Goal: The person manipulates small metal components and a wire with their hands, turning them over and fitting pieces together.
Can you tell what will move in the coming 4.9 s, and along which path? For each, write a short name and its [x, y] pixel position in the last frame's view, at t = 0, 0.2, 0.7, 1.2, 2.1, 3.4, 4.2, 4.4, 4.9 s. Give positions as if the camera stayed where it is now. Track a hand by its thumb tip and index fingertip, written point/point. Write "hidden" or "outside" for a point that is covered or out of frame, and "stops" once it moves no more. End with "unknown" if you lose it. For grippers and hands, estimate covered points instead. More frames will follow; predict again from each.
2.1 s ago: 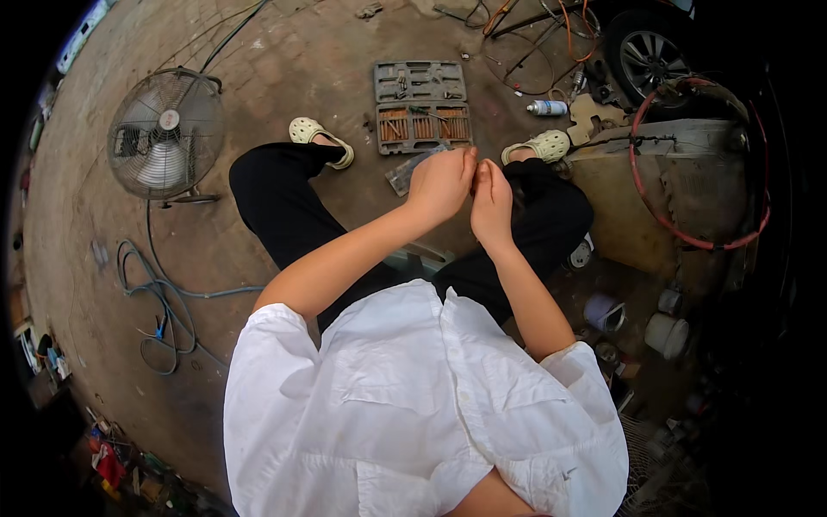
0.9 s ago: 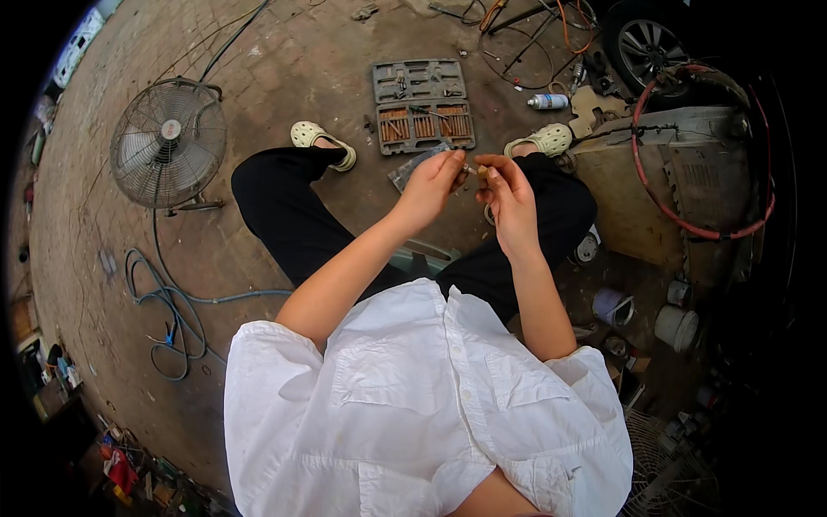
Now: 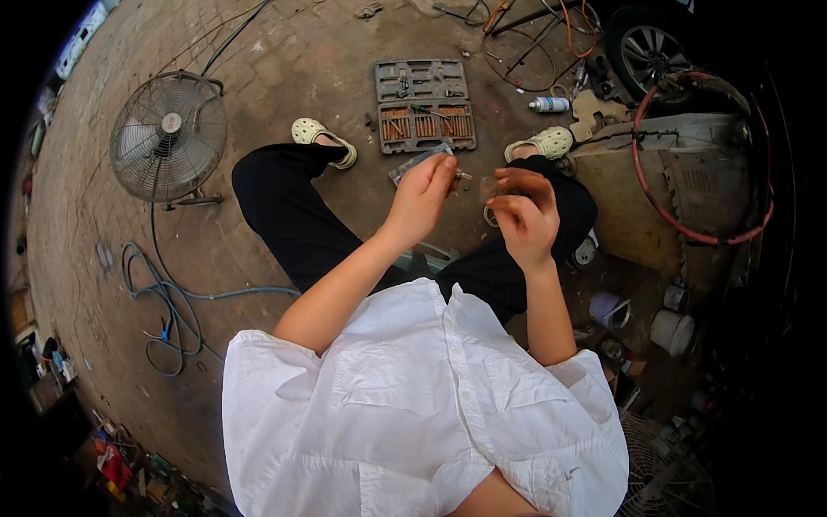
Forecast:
left hand: [451, 161]/[453, 181] [455, 162]/[460, 179] [462, 169]/[463, 188] [461, 167]/[459, 193] [464, 165]/[456, 194] [471, 164]/[467, 197] [477, 164]/[466, 175] [474, 155]/[467, 190] [467, 155]/[469, 189]
right hand: [492, 204]/[494, 204] [493, 203]/[492, 201] [481, 181]/[495, 168] [482, 180]/[501, 164] [480, 187]/[482, 178] [481, 173]/[487, 178] [481, 170]/[479, 183] [482, 176]/[492, 176] [484, 160]/[481, 171]

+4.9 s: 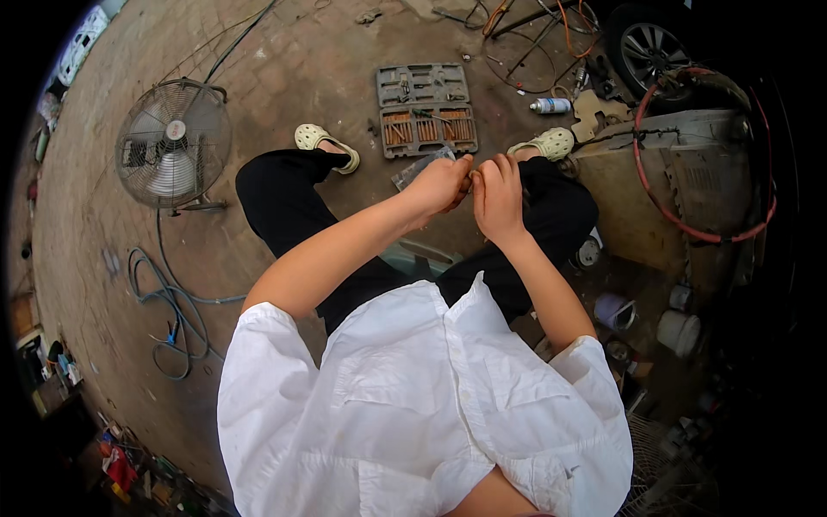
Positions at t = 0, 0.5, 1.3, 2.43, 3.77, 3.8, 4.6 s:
small metal fitting: hidden hidden [475, 180] [475, 207] [459, 203] stops
small piece of sandpaper: hidden hidden [491, 185] [492, 213] [472, 202] [472, 202] [481, 205]
left hand: [466, 160]/[469, 194] [460, 157]/[460, 191] [465, 171]/[469, 189] [467, 215]/[471, 196] [443, 199]/[459, 205] [443, 200]/[459, 205] [457, 213]/[457, 193]
right hand: [482, 165]/[480, 176] [476, 163]/[469, 177] [511, 171]/[493, 177] [485, 207]/[498, 202] [481, 214]/[481, 186] [481, 214]/[480, 187] [488, 201]/[490, 195]

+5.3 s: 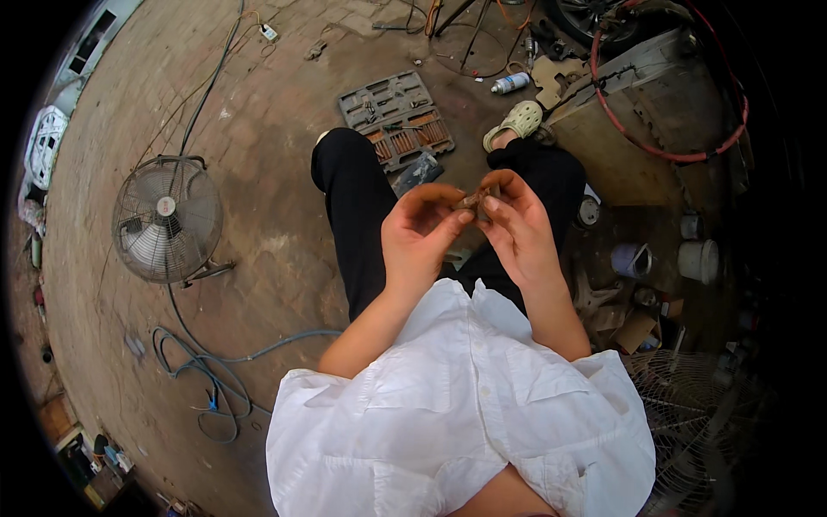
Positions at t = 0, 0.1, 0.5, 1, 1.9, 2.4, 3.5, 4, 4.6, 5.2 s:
small metal fitting: [469, 202] [462, 196] [452, 198] [485, 201] [483, 180] [479, 169] [476, 170] [472, 169] [487, 169] [490, 167]
small piece of sandpaper: [486, 202] [483, 200] [465, 198] [506, 213] [499, 195] [503, 172] [509, 171] [507, 179] [522, 182] [515, 181]
left hand: [465, 215]/[459, 194] [454, 206]/[457, 191] [440, 209]/[445, 199] [479, 215]/[477, 200] [466, 187]/[475, 184] [463, 175]/[473, 175] [460, 178]/[470, 176] [461, 181]/[466, 174] [479, 179]/[481, 173] [480, 176]/[485, 174]
right hand: [492, 200]/[489, 187] [489, 202]/[489, 186] [471, 207]/[475, 196] [496, 214]/[509, 203] [497, 195]/[501, 183] [511, 169]/[507, 166] [508, 178]/[511, 167] [504, 185]/[501, 168] [518, 184]/[511, 173] [511, 183]/[510, 170]

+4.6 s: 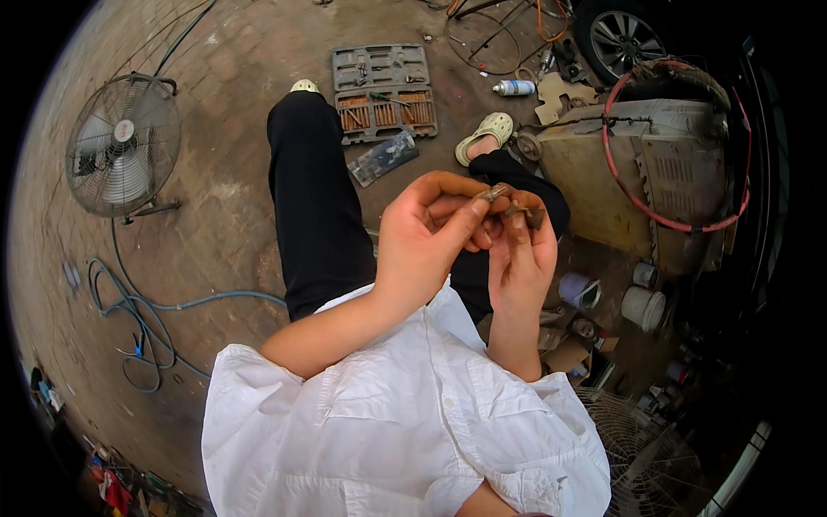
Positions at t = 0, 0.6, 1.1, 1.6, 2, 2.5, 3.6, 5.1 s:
small metal fitting: [494, 193] [496, 190] [502, 198] [513, 223] [506, 228] [498, 225] [488, 231] [491, 228]
small piece of sandpaper: [523, 215] [517, 211] [530, 223] [510, 250] [507, 252] [489, 259] [476, 262] [479, 254]
left hand: [482, 201]/[484, 194] [483, 196]/[486, 194] [487, 205]/[490, 196] [481, 234]/[496, 216] [482, 239]/[484, 218] [475, 238]/[474, 211] [463, 241]/[465, 226] [475, 240]/[470, 217]
right hand: [519, 216]/[514, 201] [513, 213]/[514, 198] [512, 218]/[534, 211] [493, 238]/[520, 236] [491, 240]/[509, 233] [476, 252]/[506, 247] [474, 257]/[500, 248] [486, 252]/[502, 240]

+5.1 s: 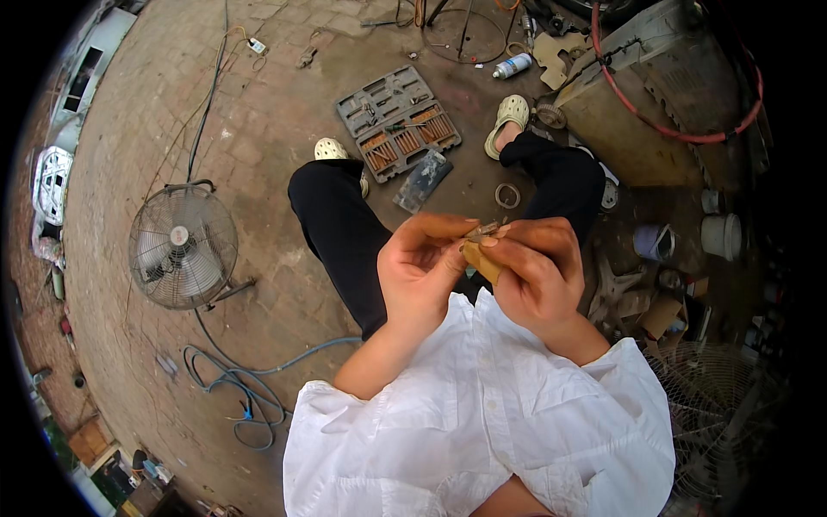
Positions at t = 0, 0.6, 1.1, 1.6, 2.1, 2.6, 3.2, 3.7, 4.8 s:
small metal fitting: [483, 231] [474, 225] [481, 233] [473, 233] [480, 219] [478, 216] [470, 218] [455, 215] [467, 215]
small piece of sandpaper: [479, 258] [480, 253] [489, 261] [488, 258] [507, 210] [506, 196] [493, 215] [510, 229] [507, 229]
left hand: [470, 248]/[463, 228] [457, 238]/[466, 225] [460, 246]/[472, 233] [453, 242]/[464, 231] [455, 229]/[470, 229] [468, 230]/[473, 218] [461, 233]/[468, 221] [448, 234]/[450, 215] [463, 231]/[463, 216]
right hand: [493, 253]/[487, 242] [488, 253]/[490, 237] [494, 249]/[491, 238] [493, 246]/[490, 236] [496, 218]/[500, 202] [513, 209]/[501, 201] [502, 226]/[494, 215] [501, 235]/[500, 214] [496, 236]/[519, 226]

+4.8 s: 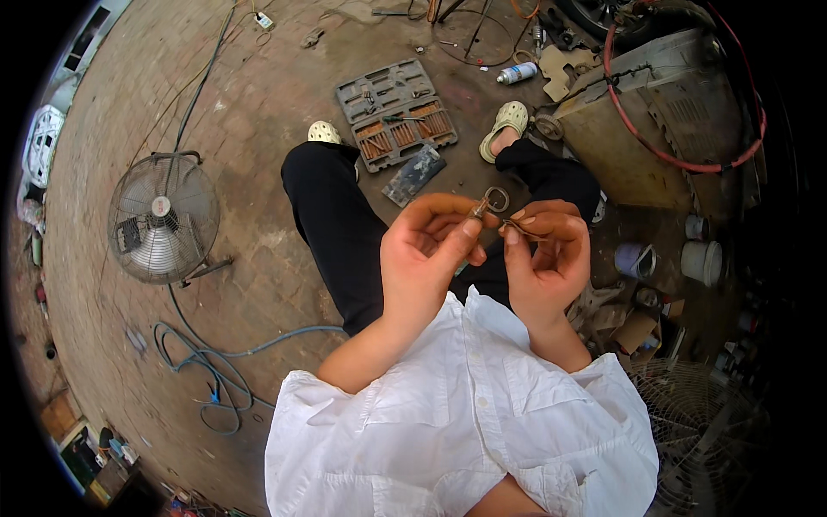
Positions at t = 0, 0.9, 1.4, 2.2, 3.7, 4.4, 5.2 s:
small metal fitting: [479, 209] [486, 226] [484, 229] [477, 221] [486, 227] [478, 221] [487, 219]
small piece of sandpaper: [517, 227] [494, 244] [491, 247] [511, 229] [494, 244] [512, 241] [499, 236]
left hand: [475, 225]/[475, 209] [477, 239]/[477, 224] [477, 244]/[473, 225] [466, 235]/[473, 222] [468, 240]/[466, 222] [466, 234]/[470, 224] [470, 230]/[466, 217]
right hand: [504, 233]/[530, 225] [482, 241]/[507, 236] [480, 247]/[504, 237] [504, 228]/[524, 221] [489, 242]/[497, 229] [499, 236]/[512, 231] [495, 237]/[499, 223]

